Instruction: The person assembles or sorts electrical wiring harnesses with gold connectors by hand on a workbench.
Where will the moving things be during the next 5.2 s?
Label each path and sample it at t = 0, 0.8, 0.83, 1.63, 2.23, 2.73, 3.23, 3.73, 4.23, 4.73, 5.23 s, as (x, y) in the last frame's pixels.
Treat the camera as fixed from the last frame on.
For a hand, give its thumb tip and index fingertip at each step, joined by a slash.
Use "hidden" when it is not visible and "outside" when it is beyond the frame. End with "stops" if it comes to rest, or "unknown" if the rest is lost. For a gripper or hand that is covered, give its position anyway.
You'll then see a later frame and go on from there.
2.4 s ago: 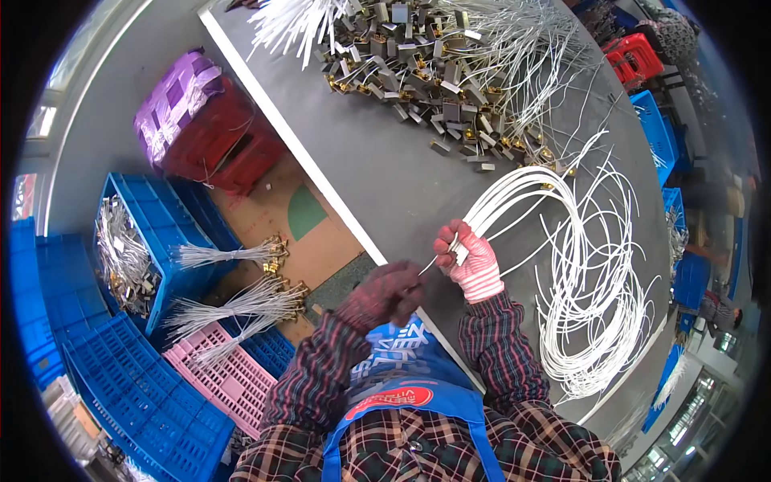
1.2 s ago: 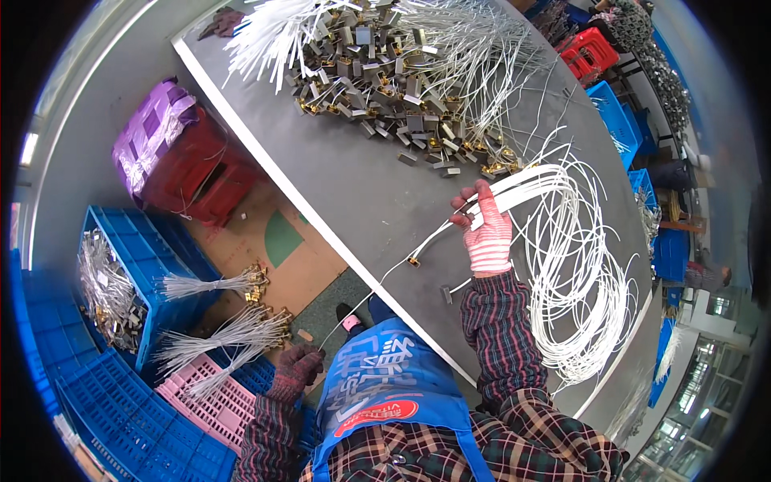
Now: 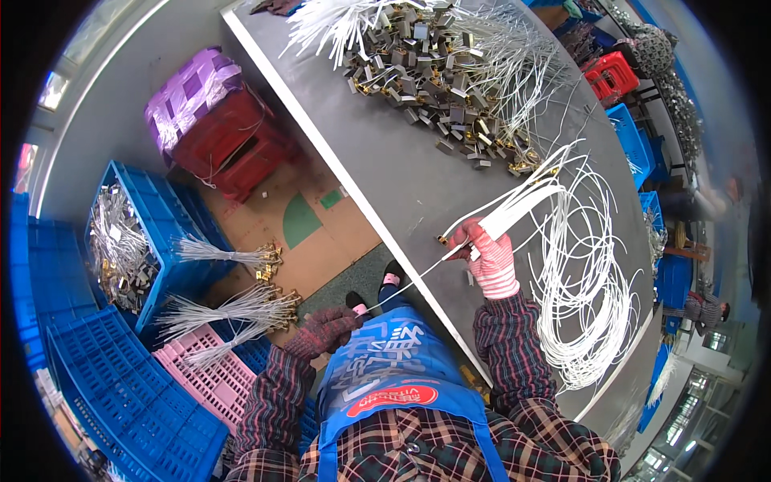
bundle of white sleeving tubes: (530, 198) (543, 202) (545, 200) (536, 176) (681, 163) (564, 109) (529, 118) (511, 122) (570, 126) (555, 121) (558, 124)
wire lead with carbon brush and brass cap: (422, 275) (488, 243) (491, 237) (511, 194) (483, 200) stops
wire lead with carbon brush and brass cap: hidden hidden hidden hidden hidden hidden (473, 141) (412, 207) (438, 201) (432, 211) (435, 216)
left hand: (353, 319)/(357, 325) (437, 281)/(437, 285) (432, 280)/(431, 283) (439, 211)/(451, 240) (476, 209)/(465, 190) (476, 120)/(468, 104) (429, 210)/(430, 227) (306, 354)/(303, 354) (331, 310)/(334, 317) (333, 315)/(338, 320) (333, 320)/(339, 322)
right hand: (477, 228)/(466, 226) (493, 237)/(485, 234) (505, 226)/(497, 224) (484, 205)/(475, 208) (655, 170)/(647, 156) (508, 169)/(494, 164) (461, 169)/(444, 172) (446, 162)/(435, 164) (511, 136)/(502, 136) (512, 141)/(502, 140) (512, 145)/(503, 146)

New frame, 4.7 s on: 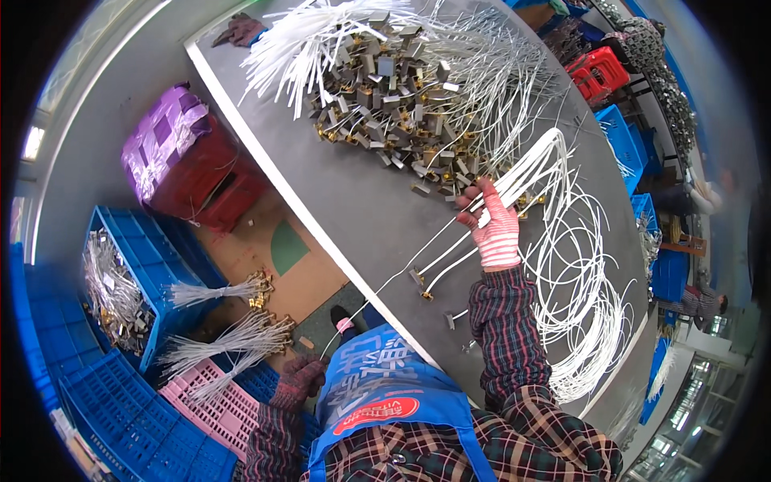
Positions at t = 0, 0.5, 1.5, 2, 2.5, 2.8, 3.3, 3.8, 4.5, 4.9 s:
bundle of white sleeving tubes: (540, 159) (542, 163) (511, 185) (511, 180) (517, 185) (517, 186) (518, 208) (534, 201) (531, 220) (528, 222)
wire lead with carbon brush and brass cap: (407, 265) (410, 270) (397, 280) (401, 285) (401, 275) (399, 277) (452, 259) (482, 249) (474, 246) (473, 250)
left hand: (320, 363)/(325, 365) (321, 367)/(327, 367) (332, 342)/(335, 336) (337, 328)/(337, 320) (340, 326)/(340, 319) (336, 330)/(336, 323) (399, 316)/(403, 321) (409, 300)/(409, 303) (409, 287)/(410, 298) (404, 290)/(404, 297)
right hand: (490, 185)/(480, 182) (491, 190)/(482, 189) (453, 241)/(443, 241) (463, 241)/(455, 240) (451, 244)/(447, 242) (455, 242)/(450, 238) (466, 249)/(455, 245) (487, 243)/(478, 243) (463, 244)/(452, 243) (469, 249)/(456, 250)

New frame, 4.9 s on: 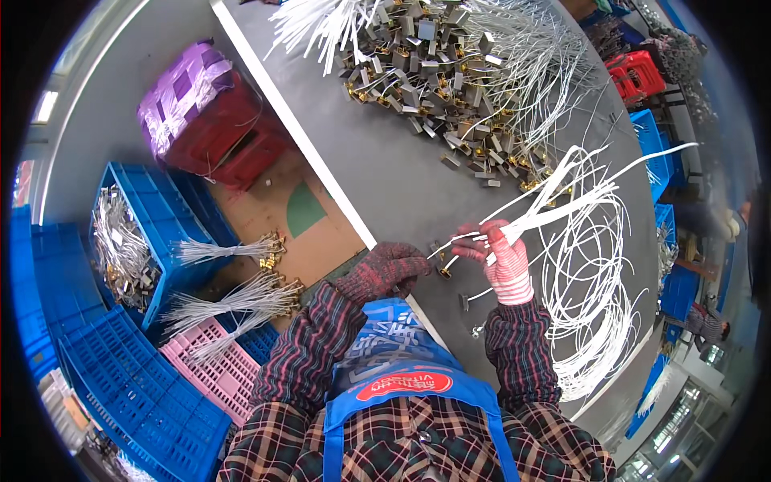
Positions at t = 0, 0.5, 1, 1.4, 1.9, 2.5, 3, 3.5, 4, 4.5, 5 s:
bundle of white sleeving tubes: (560, 211) (584, 206) (566, 201) (575, 187) (552, 204) (574, 193) (721, 210) (567, 127) (544, 153) (544, 160) (569, 153)
wire lead with carbon brush and brass cap: (500, 231) (507, 234) (511, 220) (527, 184) (502, 224) (516, 201) (530, 195) hidden hidden hidden hidden
wire lead with carbon brush and brass cap: hidden hidden hidden hidden hidden hidden hidden (481, 126) (470, 162) (420, 238) (421, 241)
left hand: (424, 264)/(423, 272) (421, 232)/(422, 244) (439, 212)/(447, 233) (446, 204)/(457, 227) (438, 219)/(453, 243) (447, 215)/(452, 225) (457, 250)/(455, 235) (451, 169)/(438, 161) (408, 255)/(405, 250) (311, 342)/(311, 341) (301, 333)/(304, 335)
right hand: (497, 230)/(482, 229) (537, 224)/(525, 218) (497, 227)/(492, 223) (534, 225)/(523, 220) (480, 233)/(475, 235) (537, 228)/(528, 227) (717, 223)/(712, 207) (505, 184)/(489, 179) (467, 182)/(452, 176) (481, 179)/(465, 174) (504, 168)/(492, 166)

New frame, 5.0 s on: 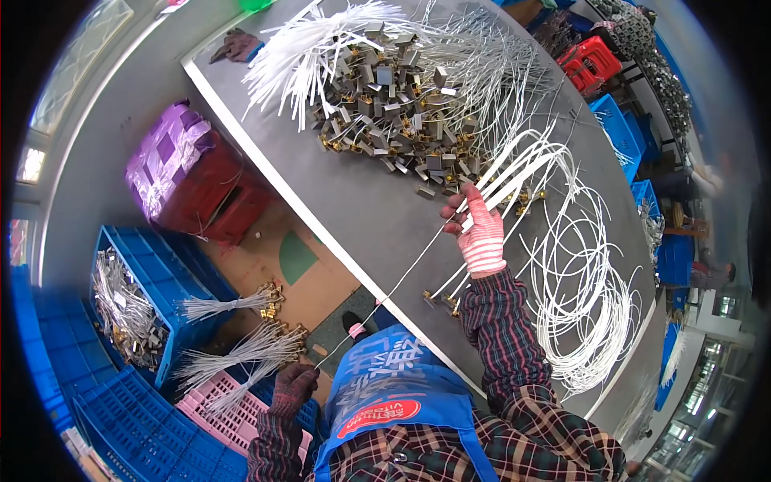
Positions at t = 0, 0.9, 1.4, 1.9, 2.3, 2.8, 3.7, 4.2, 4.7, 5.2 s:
bundle of white sleeving tubes: (530, 163) (523, 183) (552, 195) (531, 208) (580, 184) (556, 179) (513, 160) (527, 167) (537, 160) (535, 179)
wire lead with carbon brush and brass cap: (410, 270) (420, 294) (484, 254) (495, 232) (508, 190) (502, 207) hidden hidden hidden hidden
wire lead with carbon brush and brass cap: hidden hidden hidden hidden hidden hidden (425, 249) (416, 255) (424, 252) (432, 265)
left hand: (313, 372)/(315, 374) (337, 369)/(340, 374) (409, 313)/(413, 317) (422, 273)/(428, 281) (430, 258)/(428, 258) (422, 130)/(422, 114) (356, 356)/(353, 361) (339, 354)/(342, 353) (331, 358)/(334, 361) (356, 344)/(360, 346)
right hand: (473, 190)/(462, 190) (489, 223)/(475, 218) (510, 230)/(500, 229) (481, 240)/(474, 239) (566, 235)/(551, 232) (507, 219)/(491, 223) (458, 203)/(447, 202) (473, 201)/(461, 198) (492, 191)/(481, 188) (495, 217)/(482, 214)

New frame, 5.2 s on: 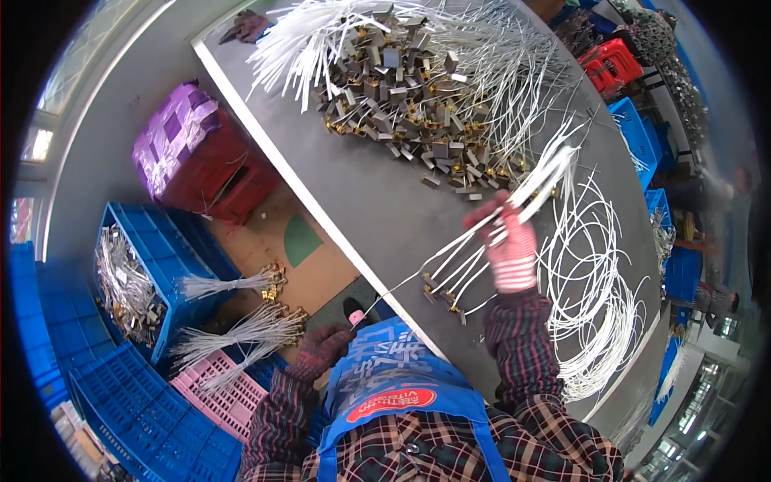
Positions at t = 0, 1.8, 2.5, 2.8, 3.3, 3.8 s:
bundle of white sleeving tubes: (545, 175) (563, 205) (622, 181) (593, 198) (543, 163) (527, 160)
wire lead with carbon brush and brass cap: (431, 258) (502, 230) (519, 192) (515, 202) hidden hidden
wire lead with carbon brush and brass cap: hidden hidden hidden hidden (484, 119) (444, 154)
left hand: (349, 333)/(353, 335) (409, 280)/(408, 299) (436, 261)/(429, 258) (457, 166)/(451, 140) (439, 165)/(436, 141) (402, 215)/(395, 192)
right hand: (500, 212)/(486, 208) (512, 218)/(497, 217) (607, 229)/(596, 220) (539, 218)/(519, 216) (478, 224)/(465, 219) (449, 205)/(438, 205)

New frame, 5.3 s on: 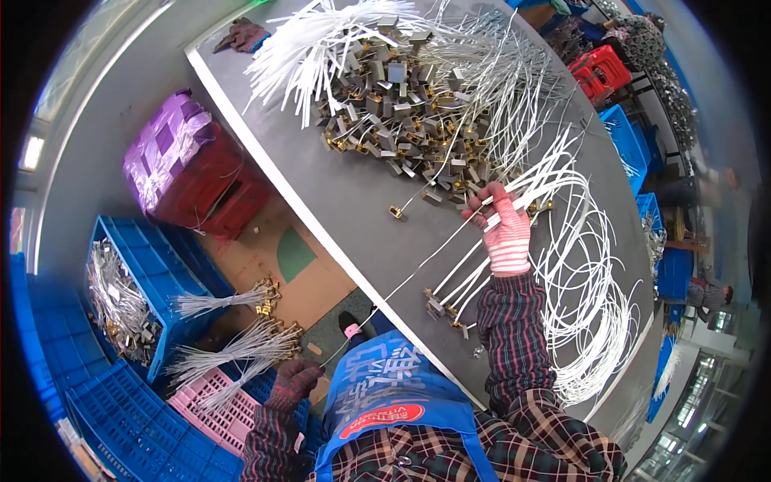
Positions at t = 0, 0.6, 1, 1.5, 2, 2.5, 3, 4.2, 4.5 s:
bundle of white sleeving tubes: (548, 178) (561, 187) (554, 190) (551, 186) (545, 188) (509, 210) (514, 207) (521, 193) (519, 194)
wire lead with carbon brush and brass cap: (419, 268) (415, 268) (414, 275) (412, 283) (412, 287) (391, 303) (396, 303) (413, 301) (416, 301)
right hand: (499, 192)/(489, 188) (515, 190)/(505, 186) (514, 196)/(505, 193) (515, 202)/(504, 200) (508, 207)/(498, 204) (448, 253)/(441, 252) (459, 257)/(449, 251) (469, 231)/(461, 231) (473, 234)/(463, 235)

